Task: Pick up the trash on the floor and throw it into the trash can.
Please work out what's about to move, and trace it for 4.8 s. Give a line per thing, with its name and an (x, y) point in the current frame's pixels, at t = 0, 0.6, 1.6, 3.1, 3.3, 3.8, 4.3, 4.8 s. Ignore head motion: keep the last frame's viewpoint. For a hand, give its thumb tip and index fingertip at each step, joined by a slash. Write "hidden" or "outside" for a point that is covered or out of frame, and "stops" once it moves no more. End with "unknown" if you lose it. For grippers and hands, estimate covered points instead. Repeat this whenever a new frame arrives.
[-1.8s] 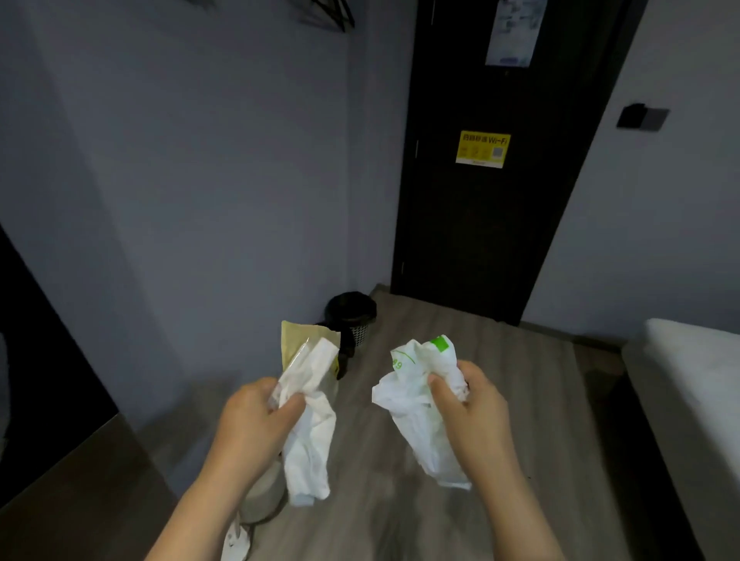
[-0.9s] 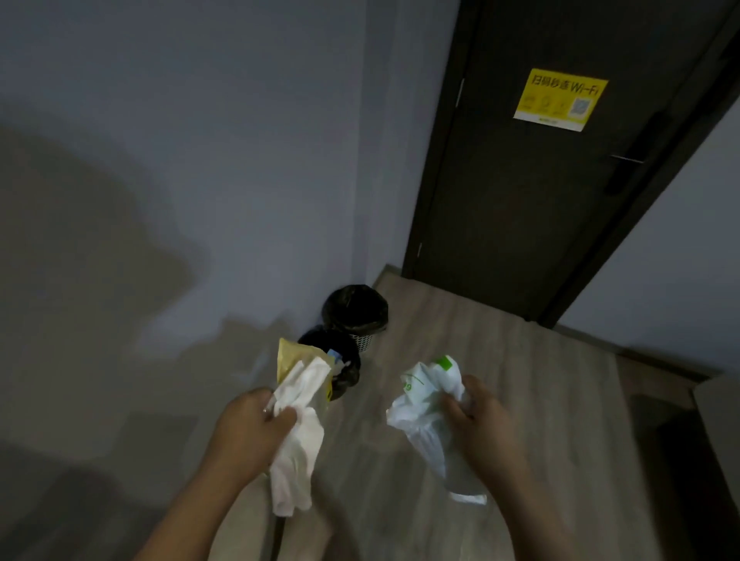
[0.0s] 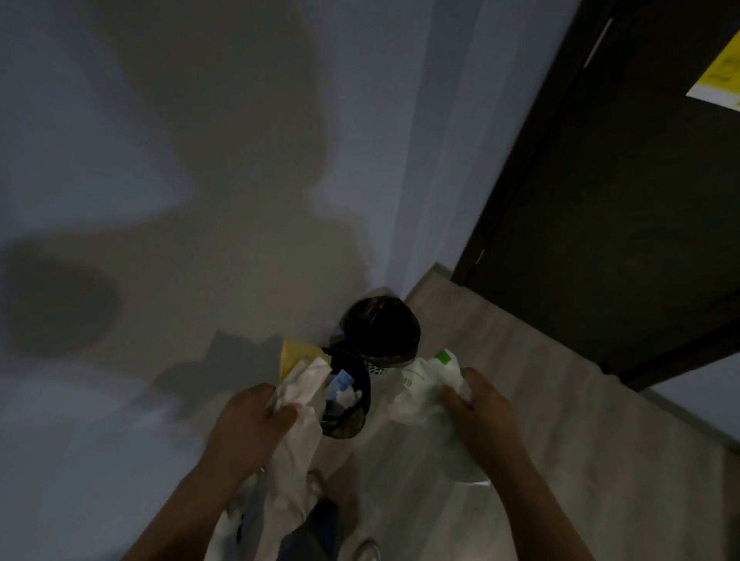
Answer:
white tissue and yellow wrapper: (297, 411) (317, 346) (341, 382) (327, 373) (327, 373) (327, 373) hidden hidden
white plastic bag with green print: (432, 405) (394, 364) (376, 391) (338, 384) (338, 384) (338, 384) hidden hidden
left hand: (289, 403)/(265, 417) (312, 343)/(296, 341) (335, 382)/(323, 371) (309, 357)/(305, 348) (302, 334)/(296, 323) (228, 316)/(203, 296) unknown
right hand: (445, 384)/(443, 379) (404, 337)/(402, 337) (378, 371)/(379, 365) (338, 352)/(338, 341) (340, 324)/(335, 312) (265, 269)/(240, 254) unknown

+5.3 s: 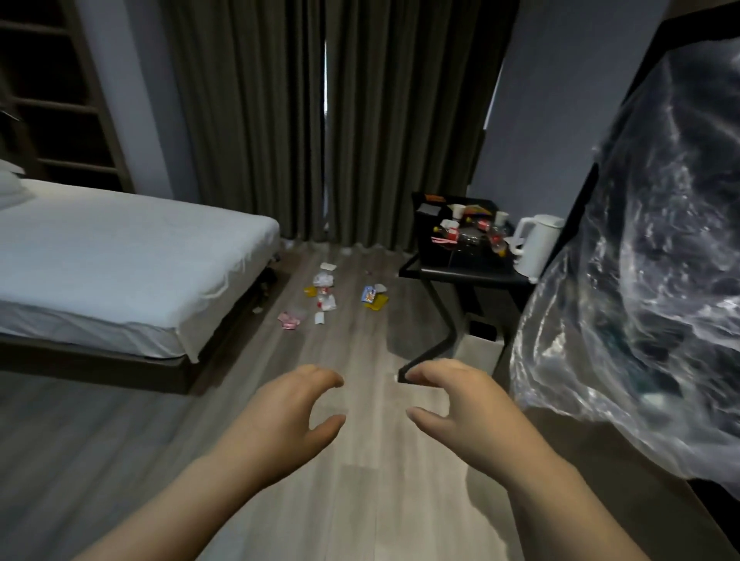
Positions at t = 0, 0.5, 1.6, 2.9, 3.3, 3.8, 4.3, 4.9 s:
left hand: (351, 413)/(352, 375) (322, 301)/(320, 283) (285, 220)/(287, 214) (273, 218)/(271, 217) (277, 245)/(273, 245) (283, 300)/(276, 298) (280, 321)/(272, 315) (286, 324)/(274, 316)
right hand: (405, 406)/(400, 371) (363, 296)/(360, 280) (318, 217)/(318, 212) (297, 210)/(298, 209) (300, 238)/(300, 236) (303, 290)/(301, 287) (301, 309)/(297, 304) (309, 314)/(308, 308)

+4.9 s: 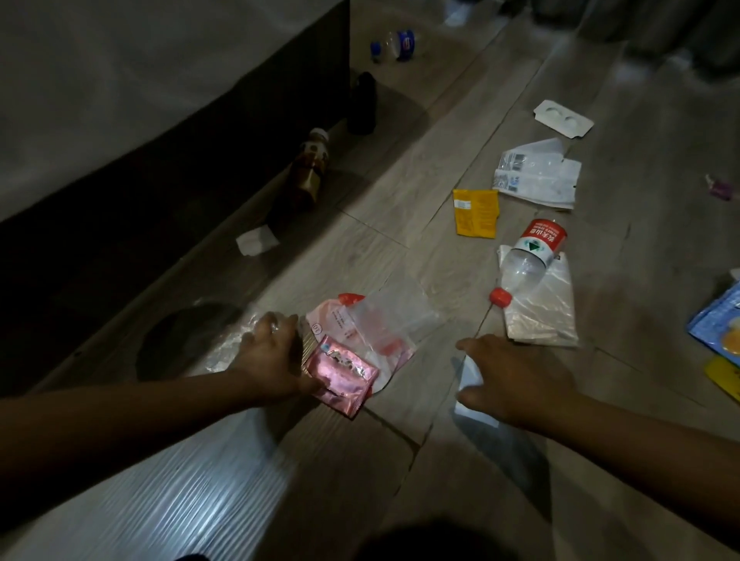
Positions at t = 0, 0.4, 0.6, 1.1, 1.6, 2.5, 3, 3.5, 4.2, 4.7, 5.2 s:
pink and clear plastic wrappers: (356, 350) (356, 350) (381, 357) (383, 351) (383, 348) (387, 349) (387, 348) (377, 337) (363, 171) hidden hidden
white paper and plastic packaging: (540, 304) (540, 304) (540, 304) (540, 304) (543, 302) (528, 324) (535, 317) (487, 333) (510, 161) hidden hidden
left hand: (325, 383)/(298, 309) (354, 398)/(361, 301) (367, 392)/(389, 311) (381, 370)/(381, 317) (387, 372)/(381, 326) (390, 359)/(380, 328) (388, 364)/(381, 333) (377, 350)/(367, 344) (372, 162)/(359, 145) unknown
right hand: (448, 389)/(452, 335) (456, 396)/(471, 328) (454, 402)/(476, 321) (467, 393)/(489, 331) (504, 380)/(539, 298) (504, 356)/(509, 325) (506, 348)/(505, 326) (510, 314)/(513, 284) (560, 118)/(585, 51) unknown

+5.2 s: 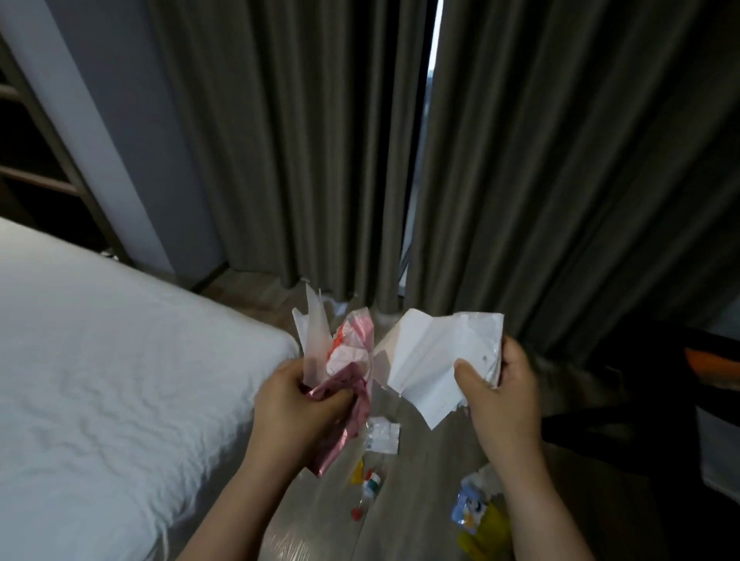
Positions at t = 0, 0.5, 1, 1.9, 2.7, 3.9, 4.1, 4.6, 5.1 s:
pink and clear plastic wrappers: (341, 379) (470, 338) (610, 429) hidden hidden hidden hidden hidden hidden
white paper and plastic packaging: (437, 359) (632, 338) outside hidden hidden hidden hidden hidden hidden
left hand: (351, 394)/(344, 381) (478, 350)/(470, 334) (608, 454)/(624, 410) unknown
right hand: (454, 361)/(470, 336) (653, 342)/(729, 315) outside unknown

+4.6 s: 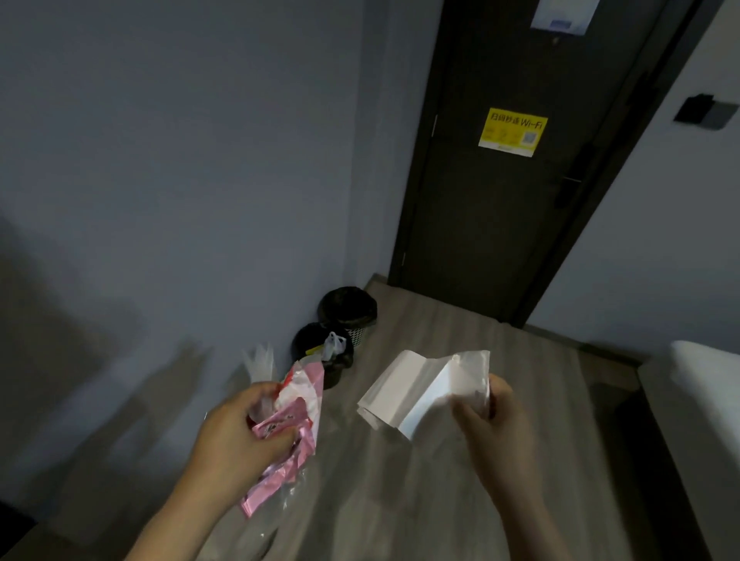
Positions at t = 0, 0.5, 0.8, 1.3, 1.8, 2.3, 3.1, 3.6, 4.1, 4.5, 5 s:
pink and clear plastic wrappers: (287, 426) (330, 292) (333, 278) (323, 253) (315, 275) (314, 305) (326, 321) (331, 335) stops
white paper and plastic packaging: (424, 391) (417, 271) (410, 258) (373, 246) (350, 264) (335, 301) (331, 311) hidden hidden hidden hidden
left hand: (291, 440)/(290, 397) (335, 300)/(337, 279) (336, 285)/(336, 265) (328, 254)/(327, 246) (319, 272)/(311, 269) (317, 302)/(312, 300) (327, 319)/(323, 318) (335, 330)/(329, 327) (332, 332)/(328, 332) (338, 311)/(333, 310) (347, 280)/(339, 278)
right hand: (455, 405)/(456, 385) (429, 276)/(435, 260) (419, 264)/(424, 251) (384, 250)/(385, 242) (362, 270)/(360, 266) (344, 302)/(344, 301) (356, 316)/(353, 313) (361, 323)/(357, 320) (364, 323)/(360, 319) (365, 300)/(361, 297) (367, 273)/(358, 269)

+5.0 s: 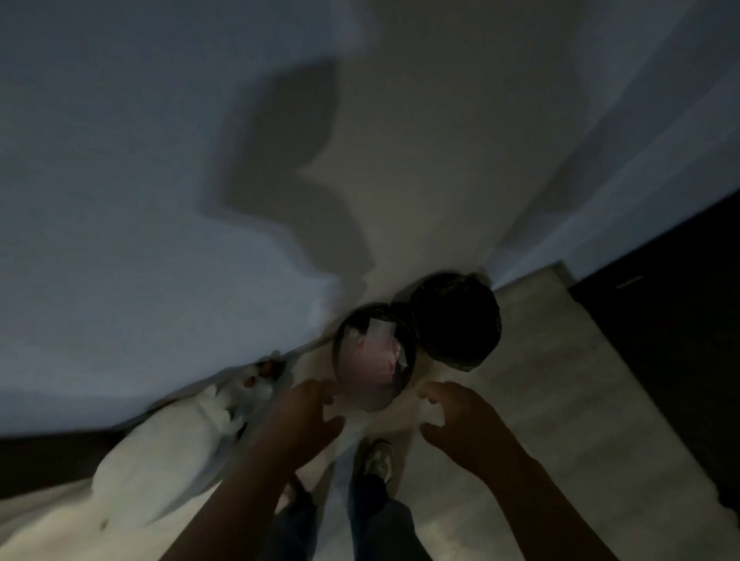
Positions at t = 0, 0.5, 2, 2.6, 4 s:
left hand: (346, 415)/(346, 384) outside/(59, 558) unknown
right hand: (415, 418)/(416, 377) (178, 544)/(168, 488) unknown

